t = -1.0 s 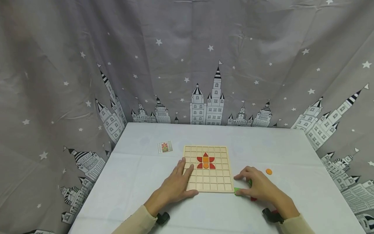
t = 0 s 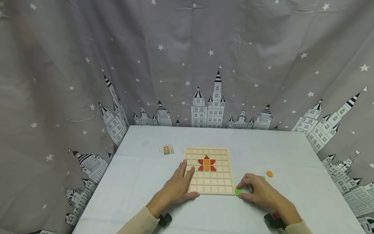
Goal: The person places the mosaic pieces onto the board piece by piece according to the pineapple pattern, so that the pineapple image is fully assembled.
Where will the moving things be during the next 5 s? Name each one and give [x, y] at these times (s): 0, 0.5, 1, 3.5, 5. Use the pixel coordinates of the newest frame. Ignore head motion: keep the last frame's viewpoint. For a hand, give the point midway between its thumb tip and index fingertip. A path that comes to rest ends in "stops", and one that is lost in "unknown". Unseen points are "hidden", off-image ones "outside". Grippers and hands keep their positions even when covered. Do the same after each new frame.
green square mosaic piece: [238, 192] [233, 184] [221, 177] [207, 174] [207, 174]
right hand: [227, 192] [221, 184] [210, 177] [202, 176] [257, 174]

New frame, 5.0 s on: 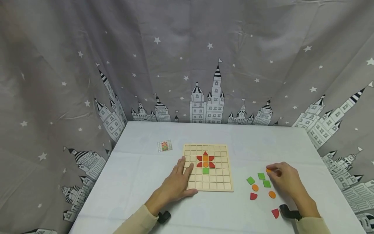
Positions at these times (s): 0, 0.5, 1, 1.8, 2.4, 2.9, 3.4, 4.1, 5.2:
orange round mosaic piece: [268, 170] [266, 167] [250, 169] [224, 171] [214, 172] stops

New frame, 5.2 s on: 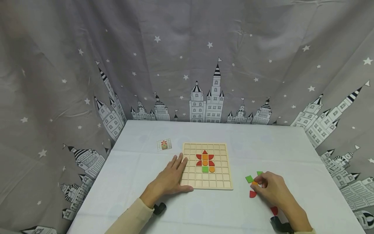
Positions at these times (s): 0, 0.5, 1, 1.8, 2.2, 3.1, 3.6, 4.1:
orange round mosaic piece: [255, 184] [255, 183] [246, 177] [214, 170] [204, 169] [198, 169] stops
right hand: [242, 185] [242, 184] [234, 177] [203, 171] [193, 171] [187, 170] [187, 170] unknown

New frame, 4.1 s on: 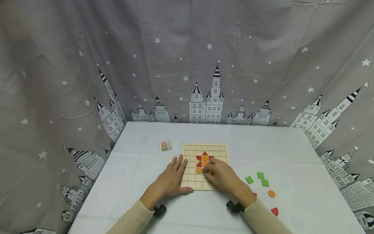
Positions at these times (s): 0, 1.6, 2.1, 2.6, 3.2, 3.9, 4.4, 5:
orange round mosaic piece: [272, 194] [272, 194] [271, 191] [269, 187] [251, 175] [221, 174] [209, 178] [207, 178]

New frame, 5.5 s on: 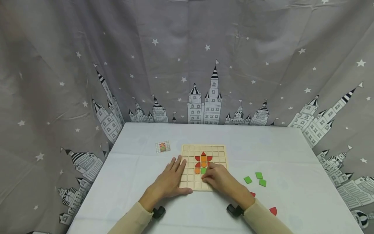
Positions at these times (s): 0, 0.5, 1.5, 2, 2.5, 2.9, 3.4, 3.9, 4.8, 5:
green square mosaic piece: [248, 180] [248, 180] [248, 180] [247, 180] [246, 180] [240, 178] [226, 178] [216, 180] [211, 179] [211, 179]
right hand: [192, 179] [193, 179] [233, 180] unknown

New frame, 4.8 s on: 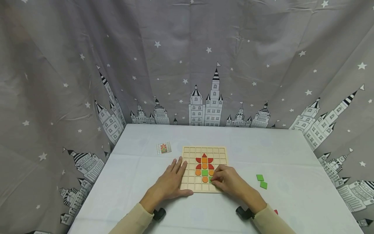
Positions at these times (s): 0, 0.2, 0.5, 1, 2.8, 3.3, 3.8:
green square mosaic piece: [260, 177] [260, 177] [260, 177] [260, 177] hidden hidden [246, 173]
right hand: [201, 182] [201, 182] [201, 182] [209, 179] unknown

